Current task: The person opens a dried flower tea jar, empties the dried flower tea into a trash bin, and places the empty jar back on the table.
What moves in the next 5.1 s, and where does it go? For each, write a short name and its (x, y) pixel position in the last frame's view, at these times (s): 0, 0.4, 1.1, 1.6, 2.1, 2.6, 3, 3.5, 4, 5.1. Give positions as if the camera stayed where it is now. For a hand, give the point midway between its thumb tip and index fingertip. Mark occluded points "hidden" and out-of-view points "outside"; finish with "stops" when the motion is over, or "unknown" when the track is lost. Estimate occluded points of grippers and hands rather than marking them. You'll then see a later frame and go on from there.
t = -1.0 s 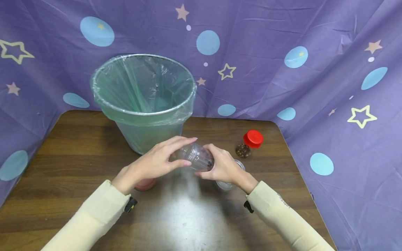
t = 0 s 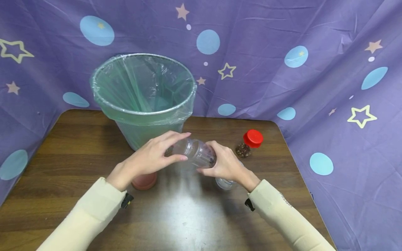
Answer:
clear round jar lid: (182, 149) (178, 150) (176, 157) (173, 162) (171, 164) (171, 166) stops
left hand: (183, 146) (181, 149) (177, 157) (173, 162) (170, 164) (172, 166) (173, 164) (173, 165) (172, 163) (171, 169)

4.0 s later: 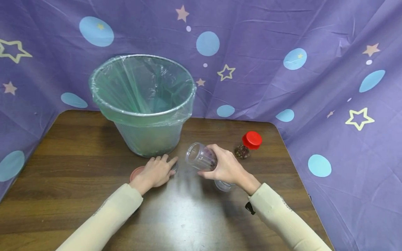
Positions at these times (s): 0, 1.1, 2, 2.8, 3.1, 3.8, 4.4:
clear plastic tea jar: (202, 158) (202, 156) (204, 153) (209, 149) (211, 147) (215, 142) (217, 139)
dried flower tea: (212, 163) (212, 162) (214, 160) (218, 156) (220, 155) (223, 150) (225, 148)
left hand: (171, 164) (170, 170) (171, 170) (159, 162) (148, 162) (119, 146) (94, 116)
right hand: (198, 162) (198, 160) (200, 158) (204, 153) (206, 152) (210, 147) (212, 144)

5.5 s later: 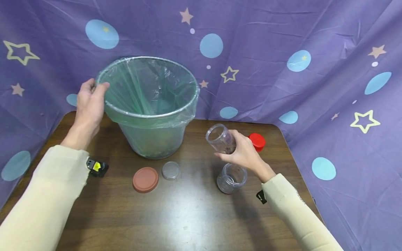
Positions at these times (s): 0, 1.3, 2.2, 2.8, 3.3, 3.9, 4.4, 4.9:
clear plastic tea jar: (221, 139) (221, 130) (220, 105) (213, 90) (208, 86) (204, 83) (201, 82) (199, 82)
dried flower tea: (229, 147) (229, 136) (229, 111) (225, 98) (220, 94) (213, 91) (205, 89) (200, 89)
left hand: (96, 79) (99, 87) (98, 85) (98, 86) (97, 85) (94, 80) stops
right hand: (216, 144) (216, 135) (219, 110) (211, 94) (207, 88) (203, 82) (203, 81) (200, 79)

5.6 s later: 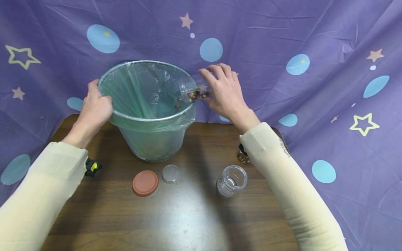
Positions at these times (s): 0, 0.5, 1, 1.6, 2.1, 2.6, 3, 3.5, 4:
right hand: (199, 84) (201, 83) (197, 82) (195, 83) (196, 85) (199, 87) (202, 86) (200, 79) (193, 74)

